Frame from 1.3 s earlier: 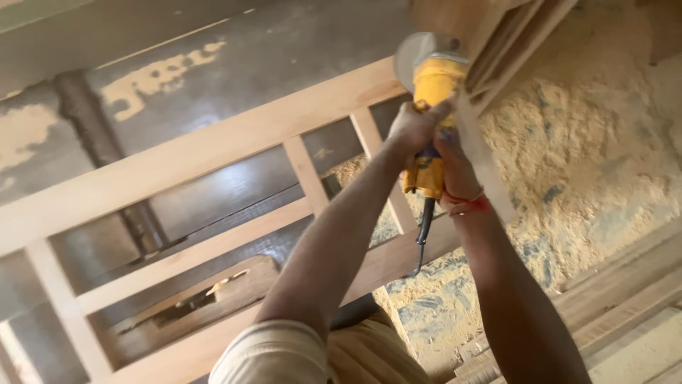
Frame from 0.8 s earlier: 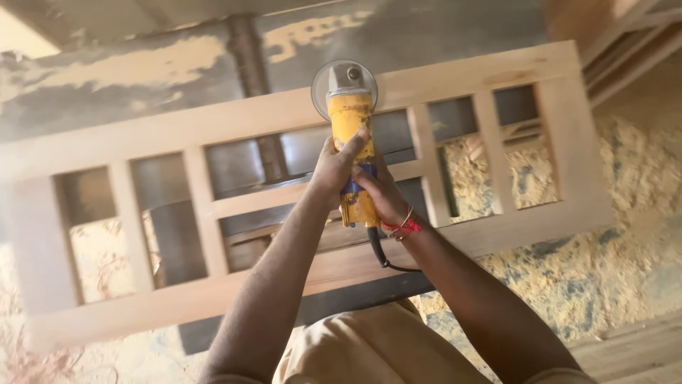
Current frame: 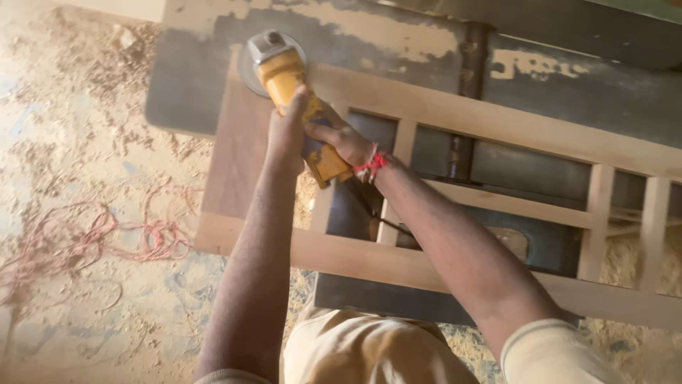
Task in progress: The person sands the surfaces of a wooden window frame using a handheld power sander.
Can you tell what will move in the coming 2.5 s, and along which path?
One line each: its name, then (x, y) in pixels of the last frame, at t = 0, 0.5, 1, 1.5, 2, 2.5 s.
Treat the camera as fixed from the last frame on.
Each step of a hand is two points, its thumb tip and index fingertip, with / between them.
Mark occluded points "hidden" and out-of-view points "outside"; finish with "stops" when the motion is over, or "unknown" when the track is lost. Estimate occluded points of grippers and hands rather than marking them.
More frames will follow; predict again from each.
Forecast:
yellow handheld power sander: (295, 103) (258, 219) (365, 286) (584, 362) outside outside
left hand: (301, 90)/(309, 92) (258, 217)/(268, 210) (379, 296)/(374, 276) outside/(589, 367) outside outside
right hand: (308, 125)/(305, 100) (276, 252)/(273, 219) (391, 333)/(381, 284) outside/(585, 373) outside outside

